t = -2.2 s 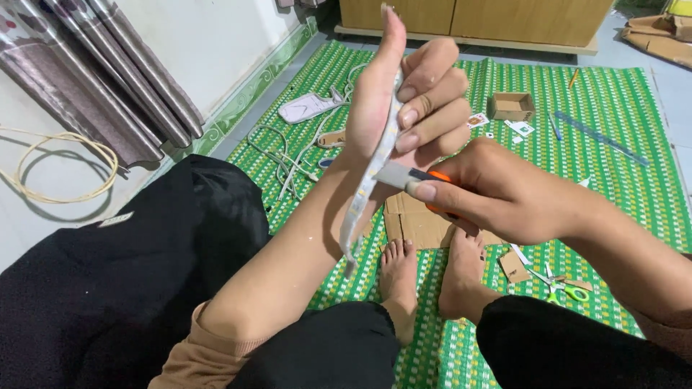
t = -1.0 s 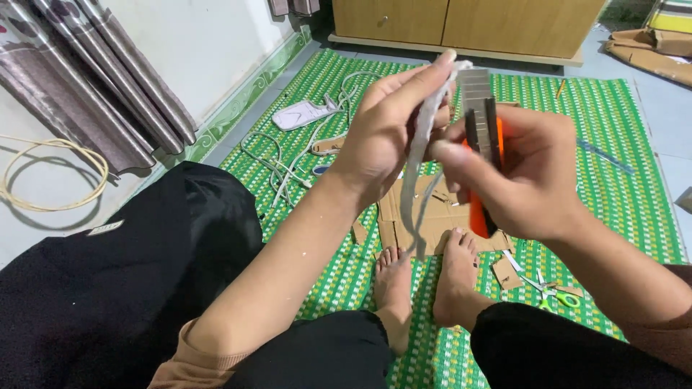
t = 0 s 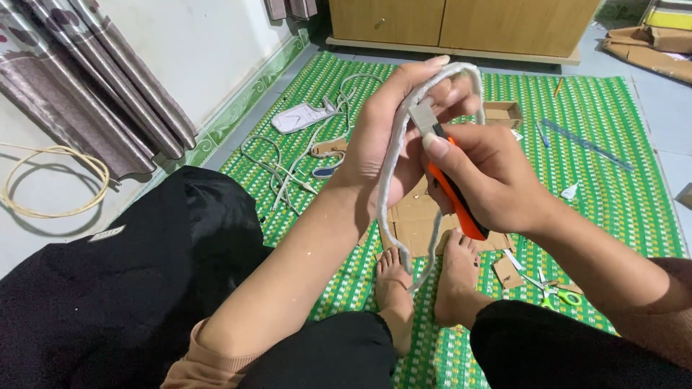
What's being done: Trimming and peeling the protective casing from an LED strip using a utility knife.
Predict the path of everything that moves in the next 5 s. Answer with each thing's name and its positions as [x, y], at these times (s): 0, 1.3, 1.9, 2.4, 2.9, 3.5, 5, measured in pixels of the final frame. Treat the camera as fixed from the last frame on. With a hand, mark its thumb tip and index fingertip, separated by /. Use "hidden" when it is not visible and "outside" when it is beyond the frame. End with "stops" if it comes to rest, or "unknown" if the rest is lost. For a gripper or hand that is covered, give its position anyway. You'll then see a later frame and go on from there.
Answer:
white LED strip: [401, 116] [392, 158] [395, 152] [393, 159] [393, 165] [389, 153] [385, 163]
orange and black utility knife: [448, 175] [421, 201] [424, 207] [426, 212] [428, 218] [420, 211] [416, 192]
left hand: [432, 64]/[430, 106] [417, 129]/[402, 153] [406, 116]/[398, 162] [412, 120]/[395, 157] [420, 125]/[393, 161] [411, 123]/[432, 133] [403, 106]/[410, 148]
right hand: [435, 146]/[434, 178] [411, 198]/[420, 228] [412, 205]/[427, 242] [414, 202]/[416, 230] [415, 206]/[420, 237] [408, 200]/[407, 220] [400, 195]/[408, 216]

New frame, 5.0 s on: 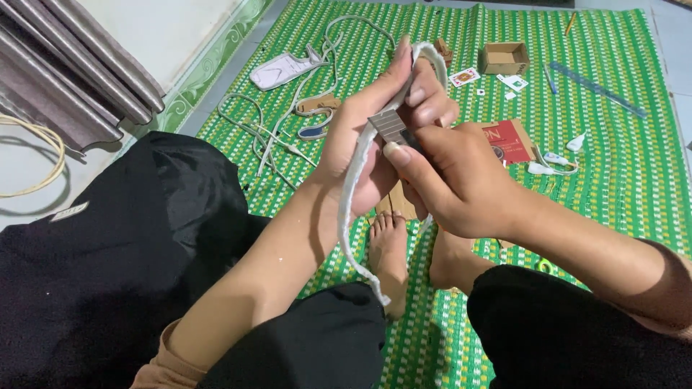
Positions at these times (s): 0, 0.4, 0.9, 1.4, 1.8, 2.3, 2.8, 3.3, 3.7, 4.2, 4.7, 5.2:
white LED strip: [377, 120] [373, 120] [372, 123] [370, 128] [366, 129] [368, 129] [369, 126] [375, 129] [374, 126] [361, 122] [363, 121] [367, 123]
orange and black utility knife: [416, 153] [412, 157] [410, 159] [408, 176] [413, 171] [407, 163] [407, 162] [409, 164] [413, 157] [413, 158] [414, 159] [407, 166]
left hand: [399, 45]/[408, 101] [404, 51]/[405, 100] [404, 53]/[399, 102] [406, 63]/[406, 103] [393, 46]/[398, 103] [402, 51]/[403, 100] [384, 46]/[400, 91] [380, 49]/[407, 88] [376, 44]/[419, 74] [360, 39]/[411, 71] [367, 42]/[396, 84] [360, 42]/[391, 87]
right hand: [397, 157]/[407, 181] [397, 159]/[402, 189] [395, 161]/[404, 189] [390, 178]/[398, 198] [403, 152]/[411, 183] [394, 159]/[407, 190] [390, 167]/[403, 192] [391, 167]/[406, 194] [398, 155]/[408, 181] [392, 160]/[404, 184] [387, 160]/[401, 178] [386, 172]/[394, 184]

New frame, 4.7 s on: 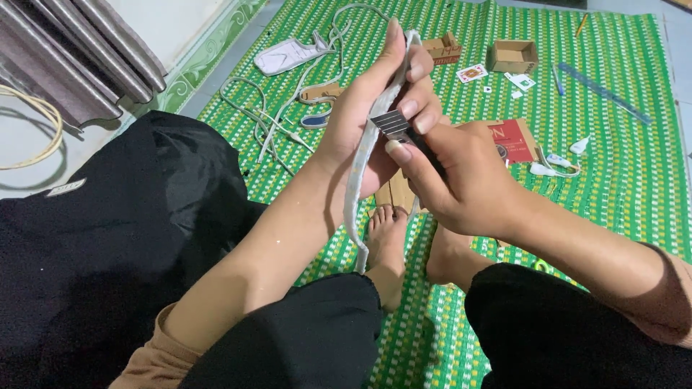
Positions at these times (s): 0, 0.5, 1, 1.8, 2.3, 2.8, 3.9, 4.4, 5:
white LED strip: [377, 111] [381, 113] [381, 111] [379, 108] [420, 74] [397, 87] [411, 74] [393, 77] [398, 81]
orange and black utility knife: [425, 153] [418, 160] [416, 160] [416, 163] [445, 129] [454, 157] [422, 163] [404, 169] [395, 173]
left hand: [386, 29]/[412, 75] [379, 29]/[408, 78] [370, 28]/[402, 74] [365, 19]/[397, 70] [404, 44]/[436, 111] [387, 50]/[404, 80] [402, 28]/[432, 72] [394, 19]/[416, 62] [395, 30]/[413, 74]
right hand: [398, 153]/[411, 172] [396, 165]/[404, 178] [393, 164]/[399, 172] [390, 174]/[397, 174] [406, 147]/[418, 136] [419, 166]/[408, 163] [389, 162]/[400, 185] [407, 139]/[418, 186] [400, 145]/[398, 184]

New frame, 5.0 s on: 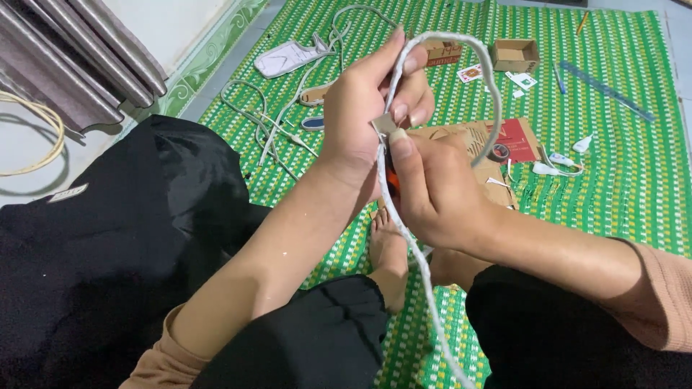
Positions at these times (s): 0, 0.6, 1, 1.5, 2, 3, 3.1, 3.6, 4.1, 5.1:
white LED strip: [395, 80] [401, 92] [408, 91] [402, 102] [421, 101] [401, 91] [398, 99] [376, 93] [394, 88] [381, 95]
orange and black utility knife: [393, 173] [392, 186] [425, 172] [432, 150] [453, 149] [485, 140] [485, 147] [444, 204] [452, 149] [431, 150]
left hand: [391, 30]/[409, 73] [409, 40]/[419, 80] [411, 27]/[449, 59] [409, 29]/[406, 90] [423, 55]/[449, 95] [399, 47]/[405, 90] [397, 45]/[405, 90] [370, 40]/[390, 73] [415, 22]/[481, 53] [412, 22]/[419, 51]
right hand: [397, 145]/[395, 184] [395, 156]/[403, 195] [434, 116]/[415, 187] [392, 159]/[410, 171] [417, 129]/[430, 144] [450, 100]/[450, 112] [459, 96]/[457, 116] [416, 195]/[419, 216] [435, 95]/[426, 140] [415, 121]/[419, 157]

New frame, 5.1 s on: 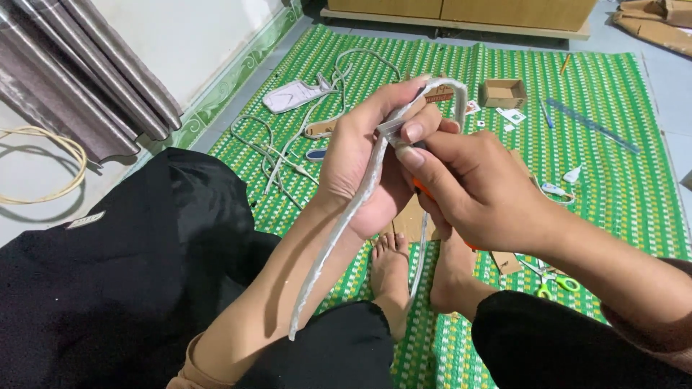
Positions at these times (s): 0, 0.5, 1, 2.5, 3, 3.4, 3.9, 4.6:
white LED strip: [383, 140] [386, 148] [386, 151] [384, 156] [381, 161] [379, 167] [382, 177] [387, 166]
orange and black utility knife: [426, 186] [435, 191] [431, 198] [428, 195] [418, 195] [416, 200] [417, 206] [418, 193]
left hand: [407, 85]/[413, 107] [410, 94]/[410, 127] [422, 99]/[421, 117] [415, 110]/[411, 127] [411, 114]/[398, 137] [414, 117]/[399, 143] [423, 120]/[411, 138] [414, 103]/[411, 146]
right hand: [411, 161]/[416, 192] [413, 167]/[419, 200] [416, 168]/[425, 205] [411, 161]/[418, 202] [401, 169]/[417, 206] [398, 176]/[414, 213] [401, 184]/[420, 223] [404, 168]/[420, 205]

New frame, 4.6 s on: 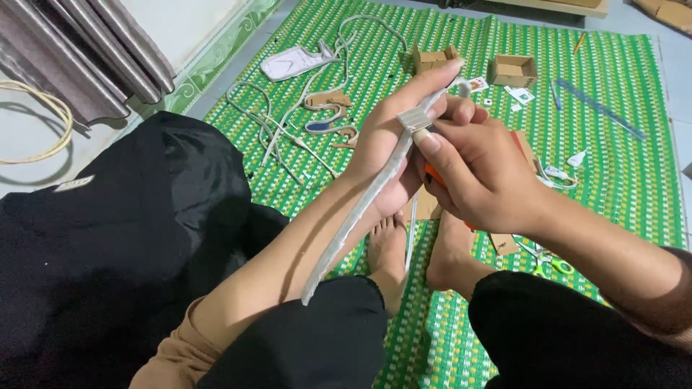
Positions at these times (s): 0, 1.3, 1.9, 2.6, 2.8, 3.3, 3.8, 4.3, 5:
white LED strip: [407, 138] [388, 142] [382, 150] [385, 153] [382, 147] [381, 145] [383, 146] [381, 148] [378, 144]
orange and black utility knife: [437, 170] [428, 169] [418, 176] [421, 182] [417, 176] [409, 182] [425, 175] [422, 170] [411, 173]
left hand: [441, 69]/[434, 117] [434, 80]/[408, 123] [432, 91]/[400, 130] [430, 84]/[405, 128] [427, 83]/[403, 122] [424, 87]/[396, 127] [423, 87]/[400, 127] [422, 86]/[412, 111] [415, 90]/[390, 125]
right hand: [424, 142]/[437, 183] [413, 163]/[419, 188] [405, 170]/[412, 195] [412, 166]/[414, 193] [407, 167]/[406, 181] [395, 181]/[392, 191] [408, 172]/[410, 196] [402, 167]/[404, 186] [392, 172]/[406, 201]

